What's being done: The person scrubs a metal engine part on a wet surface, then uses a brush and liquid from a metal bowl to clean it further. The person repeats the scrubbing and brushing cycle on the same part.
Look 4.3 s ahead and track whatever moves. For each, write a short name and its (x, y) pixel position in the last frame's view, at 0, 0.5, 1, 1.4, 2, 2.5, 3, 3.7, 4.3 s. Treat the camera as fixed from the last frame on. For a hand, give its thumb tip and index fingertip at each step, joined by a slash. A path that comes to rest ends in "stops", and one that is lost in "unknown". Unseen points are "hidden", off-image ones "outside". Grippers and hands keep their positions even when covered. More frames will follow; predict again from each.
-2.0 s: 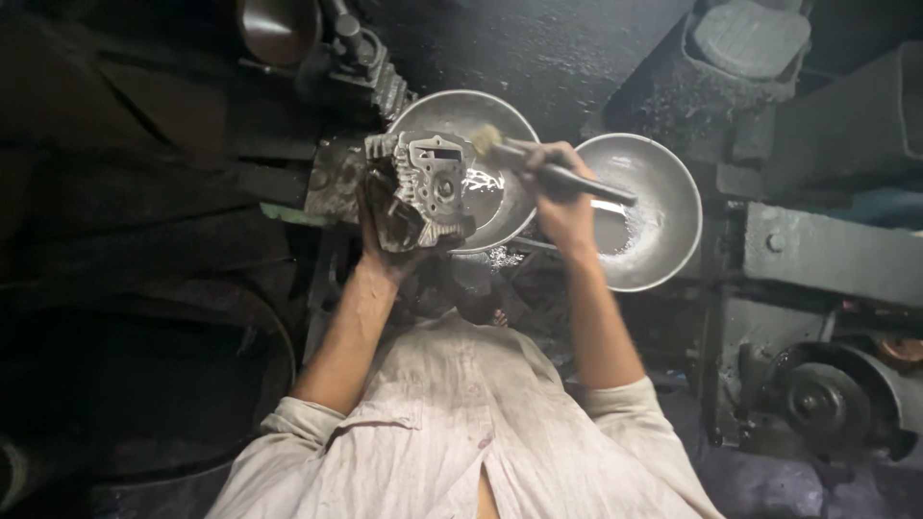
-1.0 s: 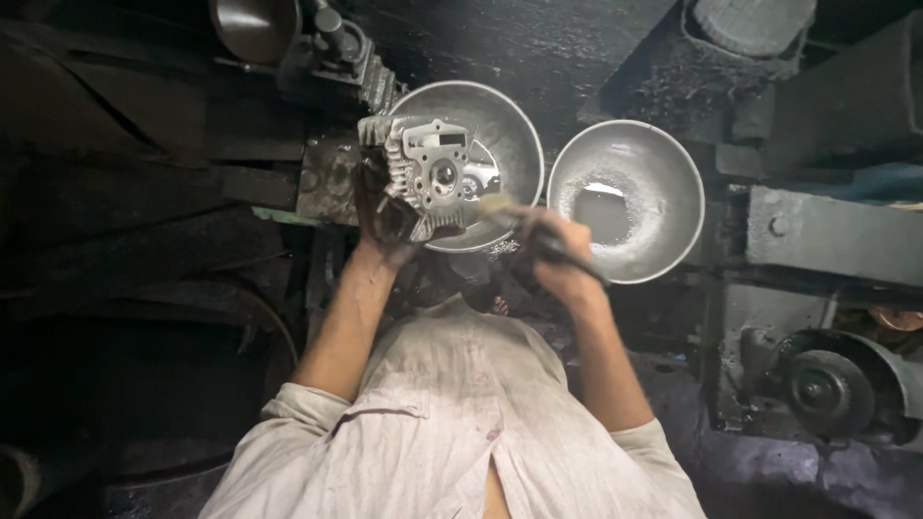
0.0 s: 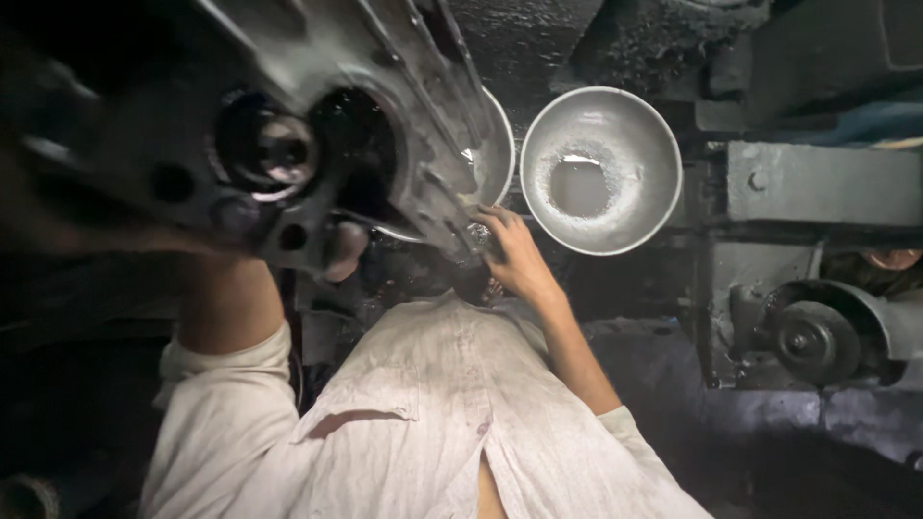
finned metal engine cylinder head: (288, 123) (432, 154) (338, 161) (319, 271) (311, 331) (383, 315) (435, 239) (443, 230) (444, 233)
left hand: (219, 213)/(25, 49) (468, 201)/(460, 117) (340, 195)/(363, 143) (288, 302)/(330, 241) (282, 346)/(316, 309) (349, 323)/(377, 301) (446, 250)/(420, 224) (449, 235)/(432, 218) (445, 234)/(439, 218)
right hand: (481, 253)/(473, 215) (526, 260)/(528, 236) (579, 237)/(576, 226) (532, 264)/(519, 255) (440, 416)/(425, 402) (460, 439)/(450, 436) (484, 251)/(484, 248) (455, 234)/(460, 222) (456, 228)/(456, 218)

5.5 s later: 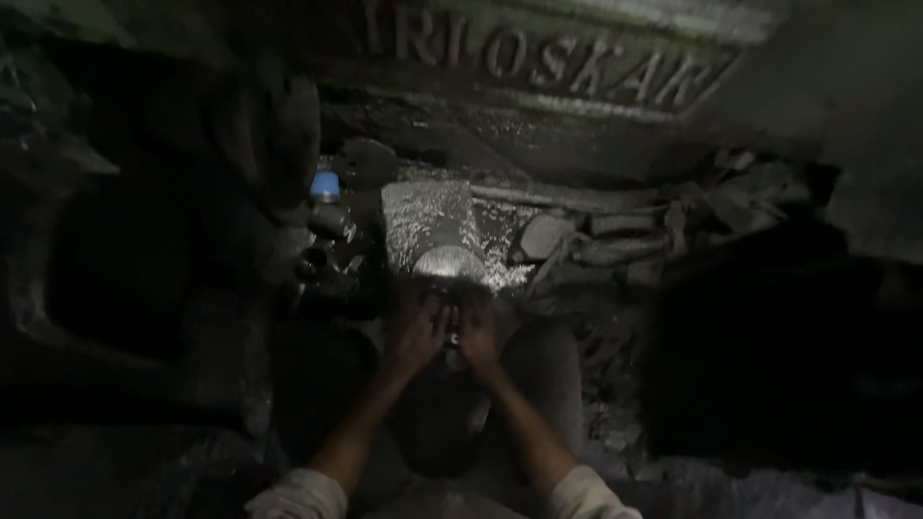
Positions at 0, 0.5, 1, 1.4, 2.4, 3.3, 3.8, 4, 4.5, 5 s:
finned metal engine cylinder head: (446, 314) (448, 316) (438, 319) (436, 240) (438, 239) (445, 286) (449, 306) (442, 234) (443, 236) (447, 250)
left hand: (446, 304)/(441, 288) (445, 304)/(438, 284) (431, 302)/(427, 287) (431, 234)/(423, 223) (434, 221)/(421, 210) (449, 277)/(434, 256) (446, 293)/(438, 278) (436, 228)/(425, 216) (435, 227)/(425, 217) (439, 239)/(430, 232)
right hand: (463, 295)/(456, 282) (453, 304)/(457, 284) (453, 297)/(451, 279) (448, 234)/(448, 216) (451, 224)/(449, 206) (466, 257)/(462, 245) (464, 283)/(457, 270) (453, 218)/(453, 204) (459, 213)/(453, 202) (449, 241)/(460, 215)

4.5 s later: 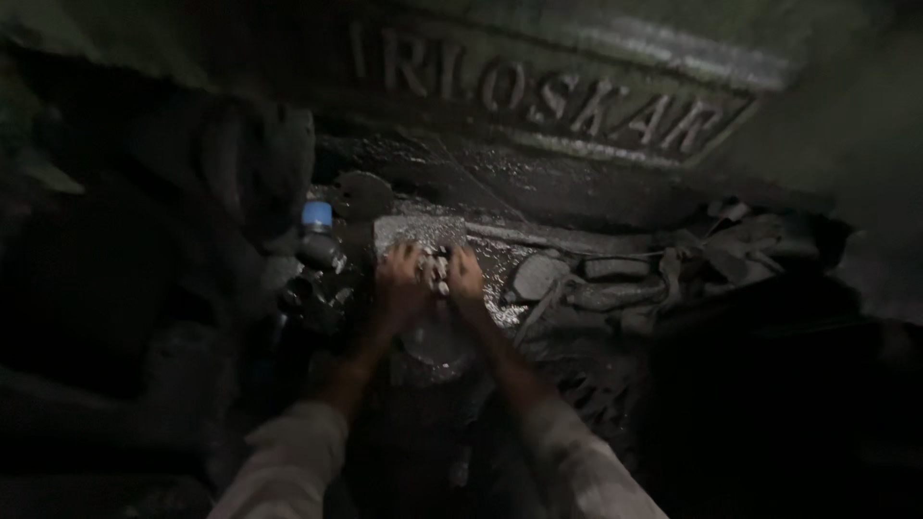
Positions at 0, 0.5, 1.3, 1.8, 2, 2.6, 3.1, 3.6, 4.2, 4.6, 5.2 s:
finned metal engine cylinder head: (434, 272) (437, 287) (420, 332) (424, 299) (432, 369) (434, 353) (431, 371) (425, 361) (435, 371) (420, 316) (415, 320)
left hand: (427, 262)/(417, 252) (430, 275)/(421, 268) (412, 311)/(403, 293) (423, 293)/(410, 283) (420, 354)/(409, 329) (426, 340)/(417, 321) (421, 356)/(411, 331) (414, 351)/(399, 327) (423, 354)/(411, 323) (421, 299)/(407, 278) (415, 313)/(409, 297)
right hand: (452, 250)/(447, 238) (440, 278)/(452, 252) (441, 306)/(438, 302) (441, 282)/(440, 263) (446, 342)/(446, 318) (450, 327)/(447, 306) (445, 341)/(441, 324) (437, 338)/(437, 314) (450, 345)/(448, 325) (438, 292)/(438, 278) (437, 299)/(430, 290)

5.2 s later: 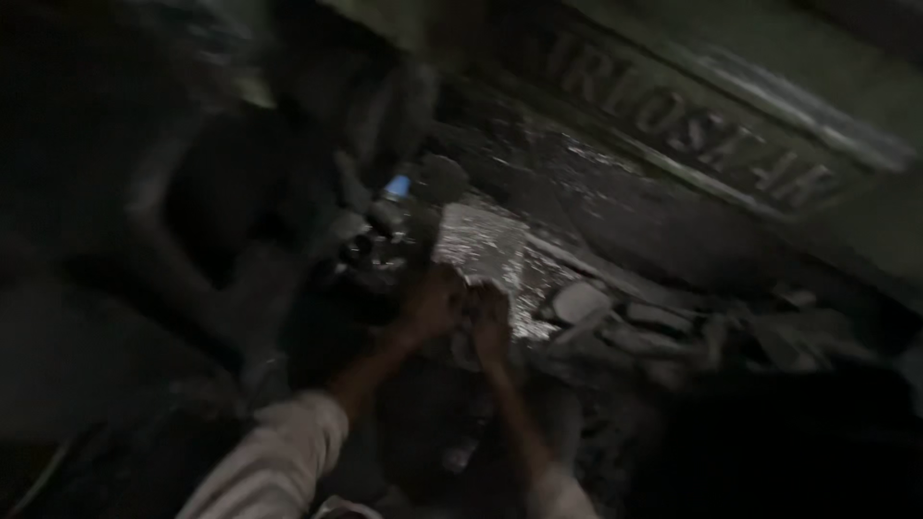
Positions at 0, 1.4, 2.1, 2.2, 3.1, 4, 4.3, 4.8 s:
finned metal engine cylinder head: (461, 303) (478, 311) (478, 312) (480, 311) (483, 309) (475, 285) (469, 286) (478, 283)
left hand: (464, 296)/(463, 281) (500, 352)/(512, 293) (501, 349)/(506, 291) (502, 350)/(506, 290) (502, 349)/(511, 284) (480, 286)/(473, 268) (482, 291)/(476, 274) (485, 295)/(479, 280)
right hand: (487, 291)/(482, 281) (317, 135)/(284, 46) (347, 121)/(313, 35) (344, 122)/(303, 31) (423, 248)/(445, 196) (551, 383)/(570, 349) (474, 370)/(492, 326) (445, 342)/(465, 300)

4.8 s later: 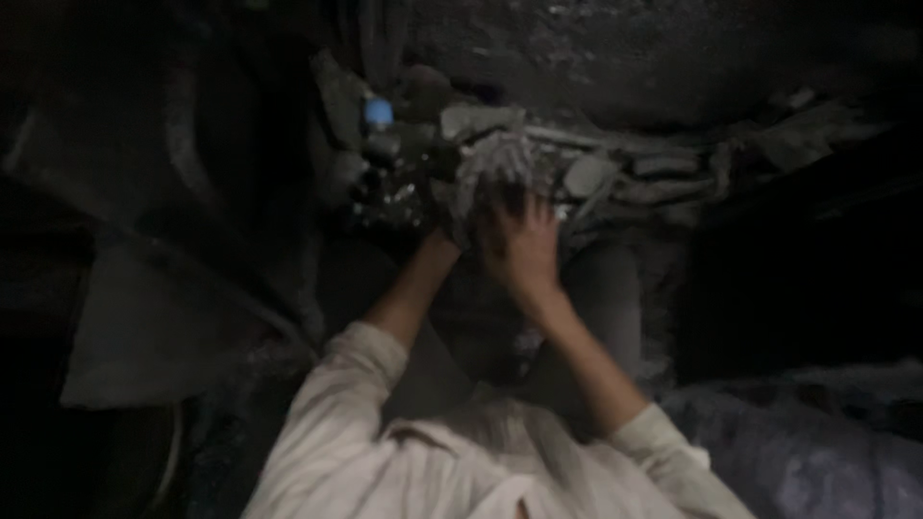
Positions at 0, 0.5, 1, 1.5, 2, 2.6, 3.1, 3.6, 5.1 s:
right hand: (484, 234)/(493, 186) (482, 227)/(495, 177) (481, 253)/(489, 208) (527, 250)/(495, 210) (511, 267)/(491, 211) (473, 216)/(482, 164) (512, 218)/(517, 182) (524, 214)/(522, 179) (508, 263)/(495, 203)

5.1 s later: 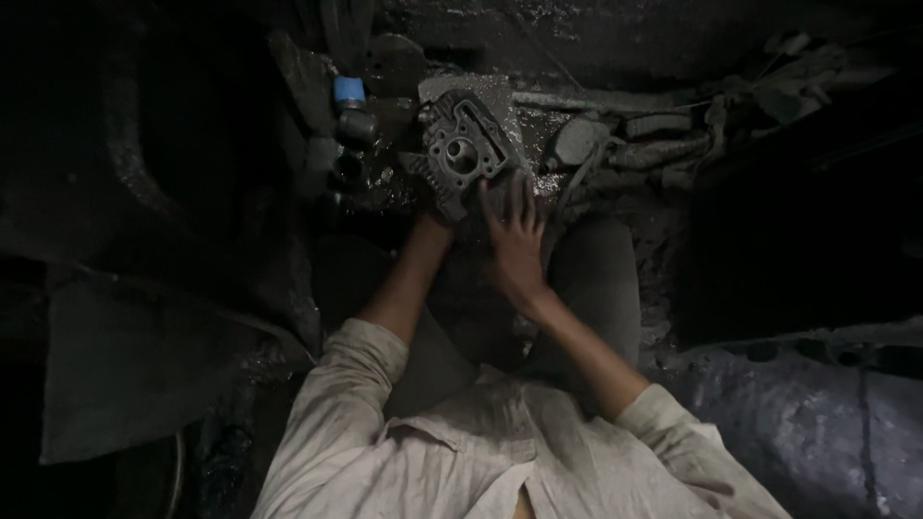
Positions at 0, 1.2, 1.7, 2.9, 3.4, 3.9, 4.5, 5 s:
finned metal engine cylinder head: (459, 150) (506, 175) (503, 208) (496, 145) (495, 159) (502, 193) (500, 162) (496, 185)
left hand: (483, 155)/(468, 152) (520, 184)/(510, 142) (517, 216)/(505, 178) (513, 150)/(492, 126) (515, 167)/(500, 135) (521, 206)/(505, 182) (525, 170)/(508, 143) (514, 197)/(494, 179)
right hand: (502, 244)/(485, 185) (517, 145)/(511, 132) (517, 194)/(517, 170) (513, 127)/(512, 108) (518, 145)/(513, 130) (523, 174)/(519, 158) (520, 138)/(511, 133) (517, 161)/(512, 144)

